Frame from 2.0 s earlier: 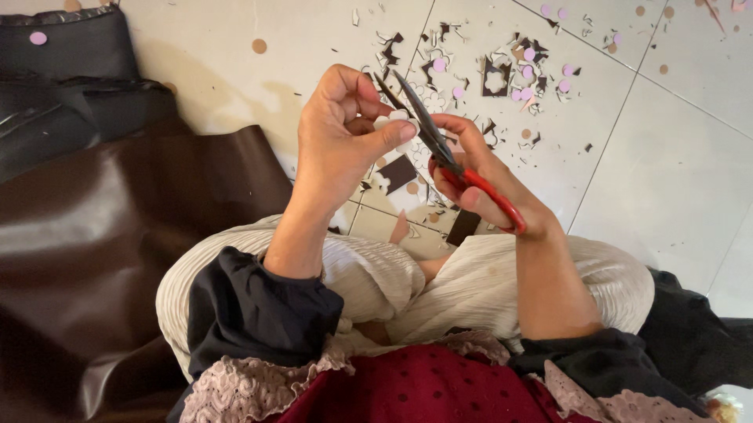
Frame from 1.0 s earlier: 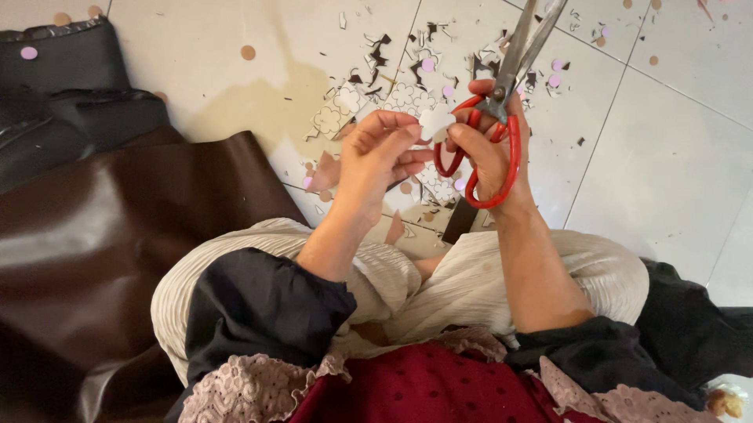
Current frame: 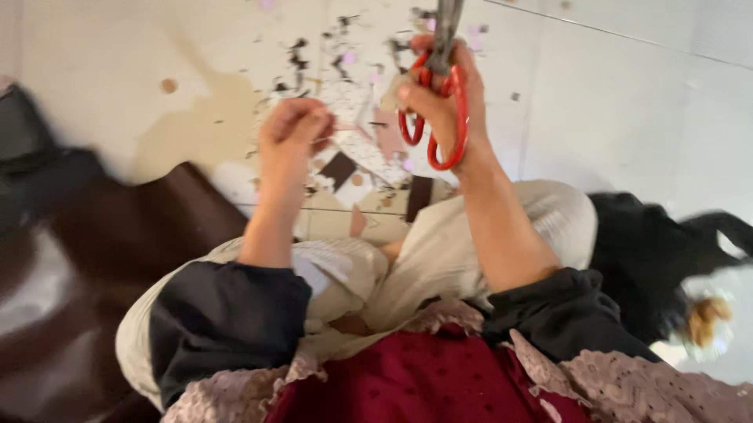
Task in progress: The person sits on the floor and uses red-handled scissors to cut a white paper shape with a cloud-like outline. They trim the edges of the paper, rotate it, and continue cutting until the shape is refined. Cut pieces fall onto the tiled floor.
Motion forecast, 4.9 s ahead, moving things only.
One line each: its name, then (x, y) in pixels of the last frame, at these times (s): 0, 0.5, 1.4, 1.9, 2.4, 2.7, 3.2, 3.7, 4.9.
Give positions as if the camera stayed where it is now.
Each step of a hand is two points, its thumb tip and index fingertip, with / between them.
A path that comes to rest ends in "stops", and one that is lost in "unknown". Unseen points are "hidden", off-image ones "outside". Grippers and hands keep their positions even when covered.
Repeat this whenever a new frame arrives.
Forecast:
red-handled scissors: (438, 71) outside (708, 314) (721, 329) (720, 311) (669, 327) (601, 328) hidden (603, 47)
small white flower cutout: (397, 94) outside hidden hidden hidden hidden hidden hidden hidden
black plastic bag: (653, 261) (653, 261) (679, 327) (687, 327) (670, 304) (639, 282) (623, 272) (628, 256) (536, 116)
left hand: (321, 100)/(325, 100) outside/(343, 416) outside outside outside outside/(425, 401) (369, 350)/(375, 302) (310, 241)/(307, 206) (267, 131)/(259, 103)
right hand: (407, 93)/(419, 50) outside (727, 279)/(749, 276) outside (723, 283)/outside (671, 292)/(715, 294) (617, 291)/(638, 296) (633, 258)/(641, 270) outside

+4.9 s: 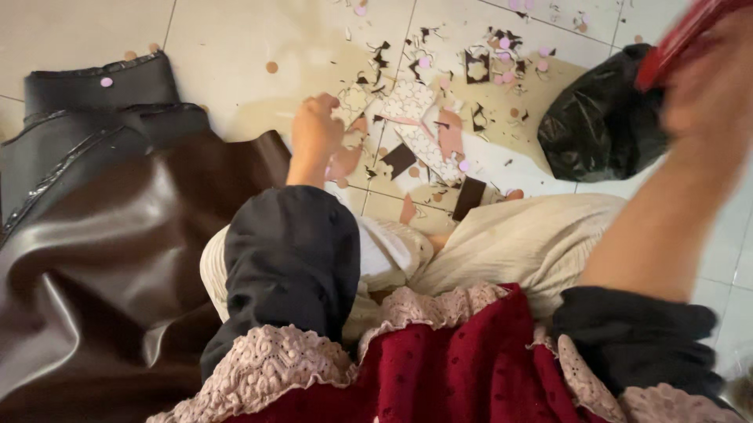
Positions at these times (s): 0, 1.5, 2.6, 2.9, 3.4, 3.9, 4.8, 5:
red-handled scissors: (688, 35) (681, 54) (681, 40) (640, 32) (470, 79) (450, 76) (416, 100) (418, 99)
black plastic bag: (602, 123) (637, 124) stops
thin white paper offcut: hidden hidden hidden (510, 78) (437, 74) (413, 62) (378, 42) (378, 42)
left hand: (349, 95)/(346, 70) (467, 186)/(470, 168) (537, 39)/(548, 28) (467, 85)/(472, 71) (440, 77)/(436, 69) (424, 79)/(421, 69) (392, 52)/(367, 29) (392, 56)/(369, 33)
right hand: outside (698, 18)/(686, 10) (694, 10)/outside (637, 3)/outside (423, 73)/(444, 46) (415, 79)/(428, 52) (404, 104)/(399, 101) (409, 97)/(400, 107)

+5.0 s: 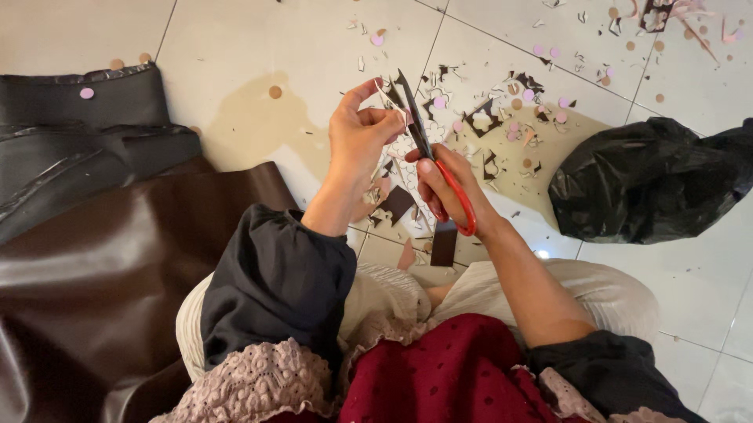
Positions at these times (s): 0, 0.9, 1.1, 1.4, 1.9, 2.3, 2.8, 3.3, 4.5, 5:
red-handled scissors: (428, 157) (468, 134) (472, 130) (469, 133) (467, 133) (448, 152) (445, 153) (452, 150) (460, 165) (455, 167)
white strip with two flower outlines: (374, 157) (374, 157) (374, 157) (378, 150) (387, 123) (404, 109) (418, 124) (422, 127) (415, 146) (415, 148)
thin white paper offcut: (392, 102) (344, 113) (344, 117) stops
left hand: (405, 107)/(381, 74) (358, 125)/(353, 118) (358, 123)/(352, 118) (367, 150)/(359, 124) (388, 131)/(380, 119) (409, 110)/(411, 106) (431, 115)/(431, 123) (435, 120)/(435, 124) (430, 132)/(400, 154) (432, 138)/(408, 160)
right hand: (420, 158)/(408, 161) (457, 119)/(444, 115) (463, 114)/(447, 113) (460, 114)/(445, 114) (454, 125)/(447, 116) (432, 163)/(430, 126) (445, 178)/(432, 141) (460, 181)/(436, 151) (472, 201)/(436, 165) (497, 211)/(428, 153)

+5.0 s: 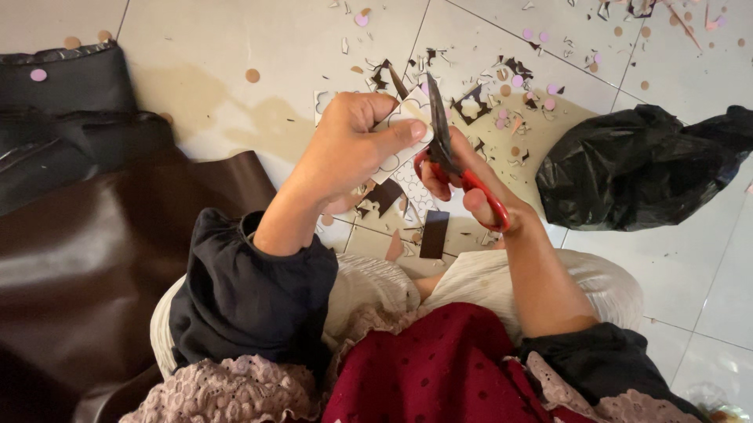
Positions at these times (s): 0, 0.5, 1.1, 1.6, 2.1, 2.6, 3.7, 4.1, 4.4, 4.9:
red-handled scissors: (445, 155) (444, 155) (446, 153) (454, 147) (459, 144) (462, 138) (466, 157) (459, 160) (459, 146) (450, 151)
white strip with two flower outlines: (402, 135) (404, 135) (418, 132) (435, 139) (438, 143) (444, 149) (414, 162) (403, 164) (408, 133) (406, 123)
left hand: (420, 124)/(395, 148) (420, 126)/(395, 149) (431, 122)/(393, 151) (443, 119)/(421, 154) (442, 118)/(418, 153) (439, 116)/(428, 121) (436, 124)/(430, 123) (427, 132)/(415, 128) (398, 74)/(427, 95) (430, 118)/(423, 122)
right hand: (489, 201)/(416, 140) (492, 201)/(424, 132) (492, 193)/(432, 115) (487, 193)/(452, 105) (493, 203)/(459, 109) (494, 207)/(462, 109) (520, 209)/(458, 89) (508, 214)/(459, 91) (501, 200)/(472, 77) (495, 204)/(470, 78)

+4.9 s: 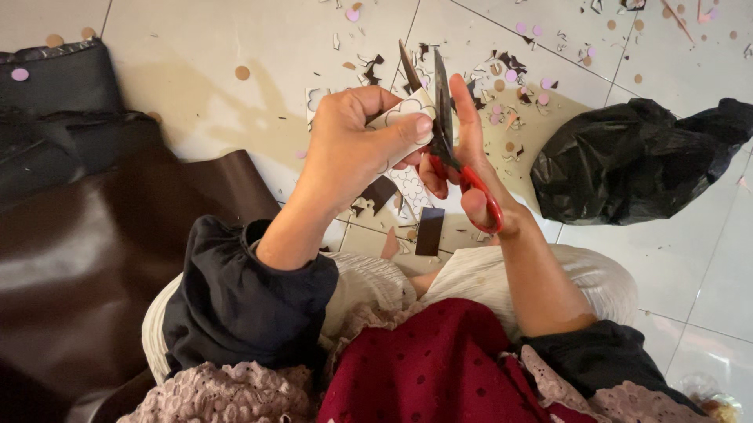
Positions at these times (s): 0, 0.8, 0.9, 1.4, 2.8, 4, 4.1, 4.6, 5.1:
red-handled scissors: (445, 150) (447, 153) (449, 146) (464, 134) (452, 162) (448, 157) (448, 150) (453, 147) (457, 147)
white strip with two flower outlines: (400, 123) (388, 132) (393, 128) (409, 108) (384, 108) (387, 88) (390, 90) (396, 97) (407, 120)
left hand: (424, 117)/(417, 122) (410, 111)/(408, 119) (379, 80)/(411, 98) (459, 155)/(452, 122) (428, 137)/(424, 132) (424, 121)/(417, 147) (430, 118)/(425, 140) (421, 106)/(415, 102) (426, 122)/(419, 115)
right hand: (490, 204)/(464, 76) (497, 206)/(455, 81) (498, 206)/(462, 79) (489, 213)/(474, 95) (502, 226)/(472, 79) (503, 213)/(469, 79) (507, 211)/(473, 77) (503, 212)/(480, 71) (501, 212)/(485, 80)

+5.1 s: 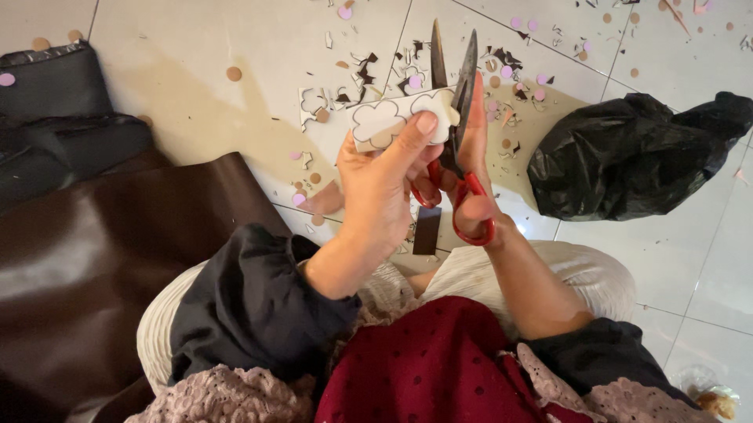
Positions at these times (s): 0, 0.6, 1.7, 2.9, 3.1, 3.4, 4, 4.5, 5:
red-handled scissors: (453, 147) (454, 148) (459, 145) (469, 159) stops
white strip with two flower outlines: (402, 120) (405, 125) (415, 133) (401, 122) (394, 125) (397, 115) (398, 109) (396, 102) (392, 84)
left hand: (421, 122)/(414, 115) (414, 130)/(415, 136) (422, 143)/(420, 139) (420, 129)/(415, 114) (434, 128)/(431, 118) (440, 139)/(437, 130) (440, 133)/(431, 118) (435, 138)/(426, 114) (417, 127)/(403, 91)
right hand: (498, 213)/(480, 78) (494, 216)/(477, 95) (488, 217)/(469, 104) (516, 214)/(476, 74) (505, 219)/(468, 79) (526, 232)/(475, 78) (514, 213)/(478, 70) (527, 231)/(472, 81) (524, 221)/(463, 88)

